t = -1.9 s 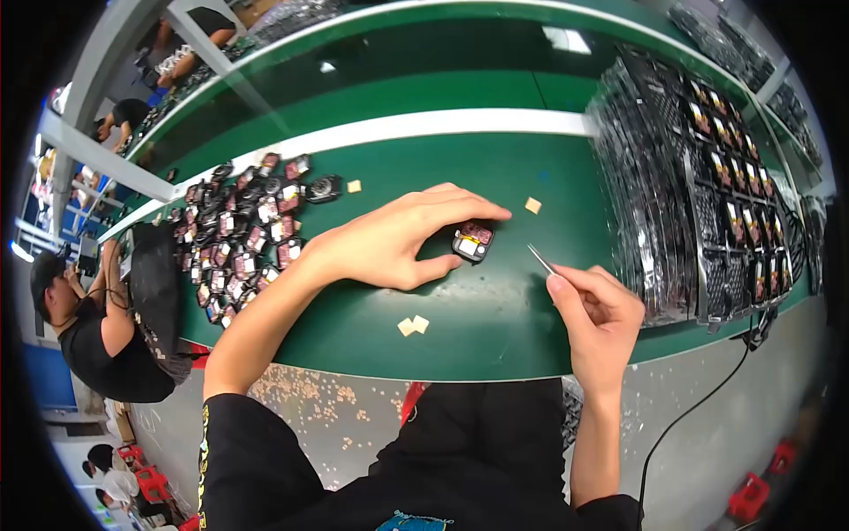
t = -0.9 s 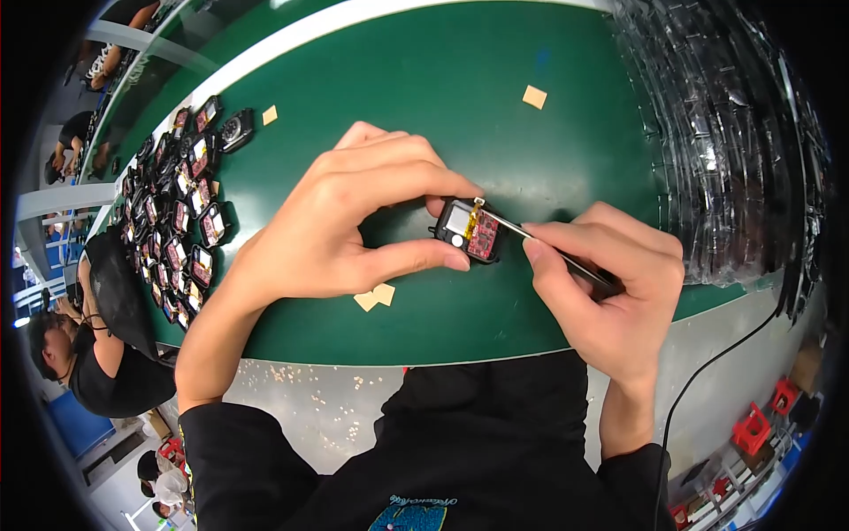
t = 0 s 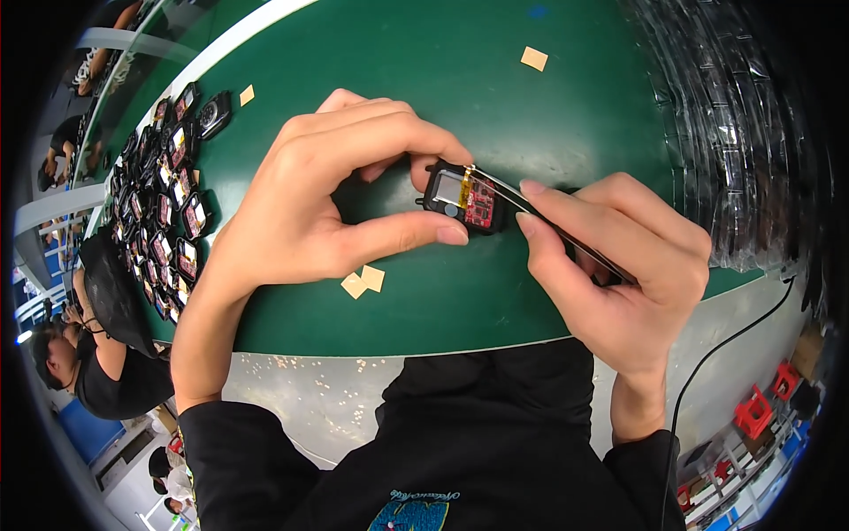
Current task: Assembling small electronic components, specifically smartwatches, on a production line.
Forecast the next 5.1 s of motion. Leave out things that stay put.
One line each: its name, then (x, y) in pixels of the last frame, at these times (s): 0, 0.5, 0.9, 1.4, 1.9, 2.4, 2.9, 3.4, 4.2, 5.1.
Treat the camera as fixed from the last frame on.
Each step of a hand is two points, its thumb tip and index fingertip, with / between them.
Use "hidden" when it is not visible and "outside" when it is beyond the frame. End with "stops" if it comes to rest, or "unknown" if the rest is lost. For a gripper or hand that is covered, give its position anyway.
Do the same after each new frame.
metal tweezers: (550, 223) (548, 220) (549, 227) (543, 229) (555, 219) (566, 202) (547, 198) (544, 172) (549, 164) (539, 228)
open black smartwatch body: (464, 198) (453, 202) (450, 208) (449, 210) (448, 207) (411, 46) hidden hidden hidden hidden
open black smartwatch body: hidden hidden hidden hidden hidden (108, 146) (108, 146) (108, 146) (362, 157) (446, 206)
left hand: (434, 248)/(453, 159) (423, 263)/(446, 163) (417, 264)/(446, 171) (422, 262)/(449, 181) (414, 252)/(448, 175) (409, 112)/(405, 16) unknown
right hand: (539, 220)/(533, 187) (537, 220)/(529, 198) (536, 227)/(526, 204) (535, 231)/(524, 209) (547, 217)/(545, 199) (553, 196)/(553, 172) (531, 196)/(532, 168) (545, 183)/(545, 160) (556, 181)/(555, 157) (526, 225)/(518, 207)

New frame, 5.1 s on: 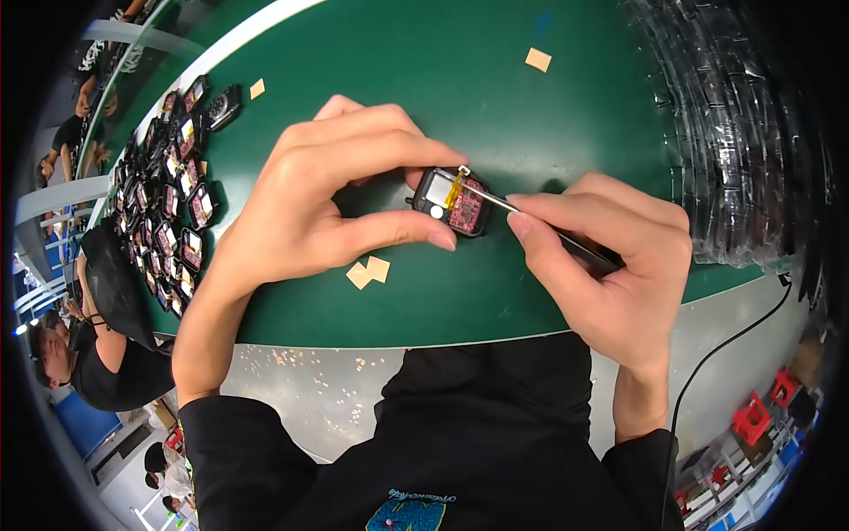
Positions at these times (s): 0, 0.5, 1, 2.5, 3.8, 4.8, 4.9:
metal tweezers: (541, 224) (545, 220) (545, 221) (563, 212) (548, 198) (565, 180) (562, 176)
open black smartwatch body: (452, 202) (451, 196) (453, 205) (444, 202) (808, 219) hidden hidden
open black smartwatch body: hidden hidden hidden hidden (195, 93) (503, 175) (503, 176)
left hand: (429, 256)/(451, 158) (434, 255)/(440, 155) (420, 263)/(446, 162) (422, 246)/(454, 166) (220, 75)/(206, 56) (470, 220)/(495, 126) (471, 219)/(497, 129)
right hand: (529, 222)/(522, 204) (539, 219)/(527, 192) (532, 219)/(524, 192) (551, 206)/(552, 190) (542, 199)/(542, 174) (562, 197)/(564, 164) (564, 194)/(566, 161)

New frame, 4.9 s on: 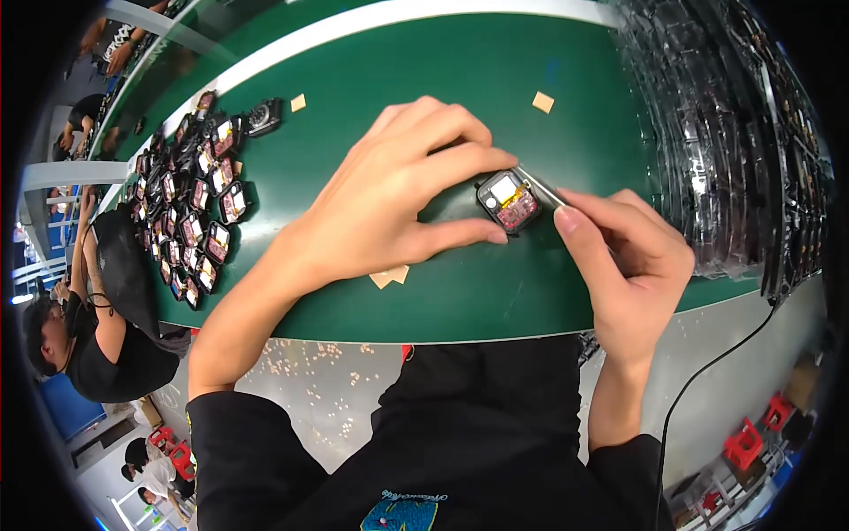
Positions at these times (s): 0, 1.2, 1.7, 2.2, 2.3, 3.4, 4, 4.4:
metal tweezers: (557, 202) (552, 238) (544, 238) (547, 240) (546, 241) (547, 246) stops
open black smartwatch body: (508, 200) (478, 213) (477, 219) (471, 226) (471, 227) stops
left hand: (479, 236)/(506, 161) (457, 255)/(475, 179) (452, 261)/(471, 186) (438, 275)/(466, 194) (438, 277)/(465, 195) (443, 276)/(461, 207) (442, 274)/(465, 205) (433, 279)/(467, 203)
right hand: (558, 217)/(561, 189) (548, 240)/(543, 214) (539, 237)/(531, 210) (539, 243)/(534, 220) (540, 244)/(535, 224) (539, 249)/(531, 229) (534, 251)/(525, 234) (542, 249)/(535, 230)

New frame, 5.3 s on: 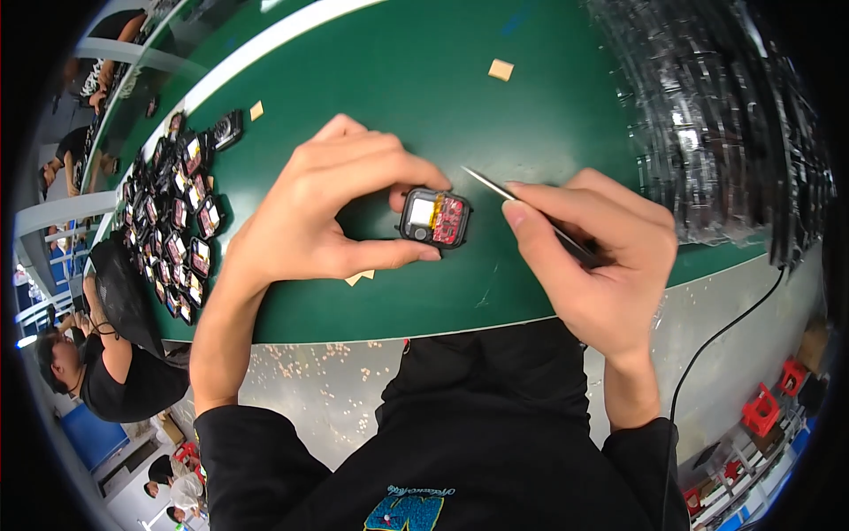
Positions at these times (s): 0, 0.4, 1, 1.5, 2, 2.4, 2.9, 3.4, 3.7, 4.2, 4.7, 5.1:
metal tweezers: (528, 211) (527, 211) (520, 208) (526, 197) (525, 200) (520, 185) (522, 192) (514, 211) (508, 209) (510, 210) (508, 210) (507, 217)
open black smartwatch body: (435, 218) (457, 72) hidden hidden hidden hidden hidden hidden hidden hidden hidden hidden
open black smartwatch body: hidden (146, 100) (146, 100) (146, 100) (170, 68) (354, 158) (411, 182) (427, 204) (430, 204) (429, 198) (427, 208) (421, 214)
left hand: (420, 255)/(440, 182) (435, 152)/(446, 26) unknown
right hand: (521, 213)/(521, 190) (512, 204)/(508, 186) (507, 204)/(502, 184) (513, 199)/(514, 181) (517, 203)/(516, 184) (527, 196)/(524, 173) (526, 206)/(527, 180) (510, 212)/(502, 196) (505, 212)/(493, 192) (509, 213)/(497, 187) (507, 214)/(491, 192) (502, 221)/(494, 205)

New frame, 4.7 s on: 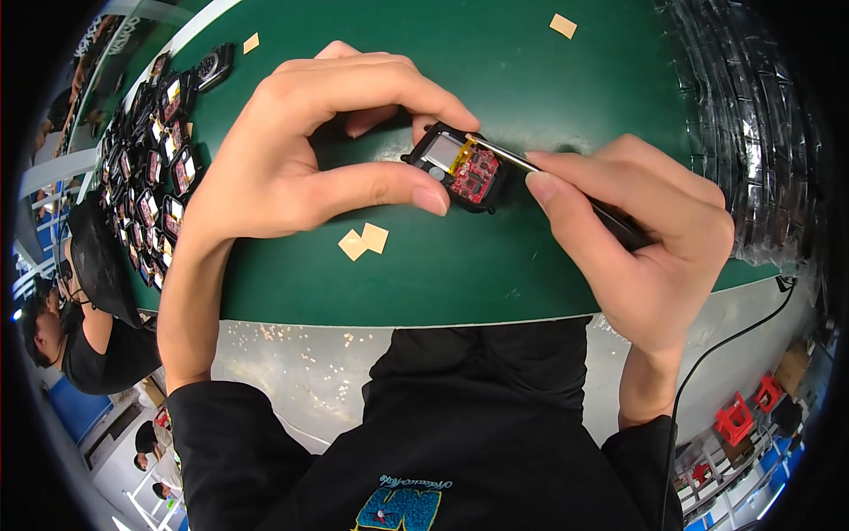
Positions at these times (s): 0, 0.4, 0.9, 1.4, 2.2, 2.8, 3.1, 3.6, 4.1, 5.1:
metal tweezers: (557, 183) (553, 192) (554, 199) (548, 203) (550, 203) (546, 199) (551, 200) (545, 205) (541, 211) (575, 180)
open black smartwatch body: (459, 167) (450, 175) (448, 178) (444, 183) (444, 181) (446, 183) (448, 183) (444, 186) (441, 188) hidden
left hand: (422, 238)/(452, 124) (415, 241)/(446, 134) (420, 243)/(445, 137) (417, 243)/(434, 146) (414, 240)/(437, 141) (411, 245)/(433, 135) (408, 246)/(429, 136) (413, 241)/(431, 144) (407, 242)/(432, 148) unknown
right hand: (552, 188)/(542, 159) (545, 196)/(541, 174) (548, 204)/(538, 182) (543, 203)/(531, 184) (548, 204)/(537, 179) (540, 206)/(530, 184) (544, 203)/(535, 181) (541, 205)/(528, 186) (542, 208)/(529, 190) (552, 174)/(553, 148)

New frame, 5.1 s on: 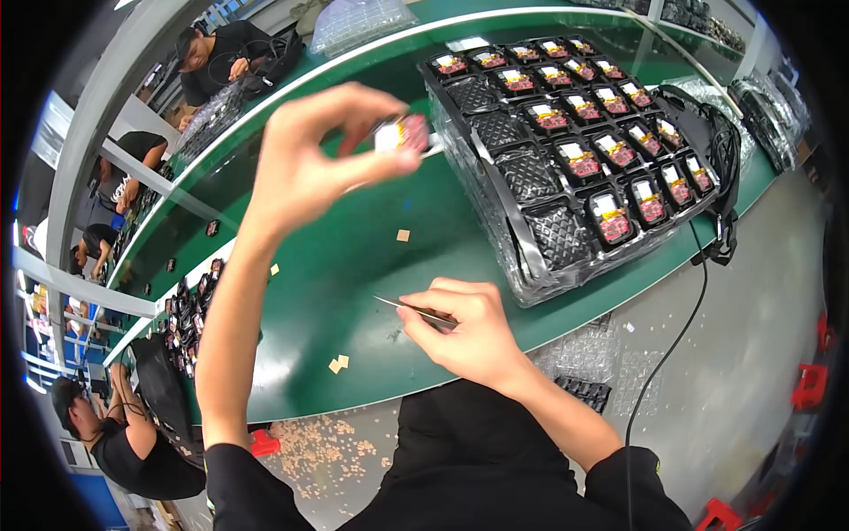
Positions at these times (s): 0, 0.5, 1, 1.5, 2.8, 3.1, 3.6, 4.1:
open black smartwatch body: (401, 137) (466, 95) (466, 95) (466, 95) hidden hidden hidden hidden
open black smartwatch body: (212, 228) (225, 216) (229, 211) (345, 288) (393, 330) (393, 329) (394, 326) (389, 335)
left hand: (401, 166)/(394, 121) (383, 76)/(391, 56) (233, 220)/(229, 210) (342, 311)/(356, 255) (376, 359)/(376, 307) (374, 357)/(373, 306) (373, 355)/(371, 305) (365, 367)/(370, 311)
right hand: (403, 312)/(401, 301) (408, 310)/(404, 300) (410, 314)/(408, 301) (419, 304)/(418, 293) (423, 323)/(413, 314) (423, 322)/(412, 311) (422, 321)/(405, 307) (421, 328)/(410, 317)

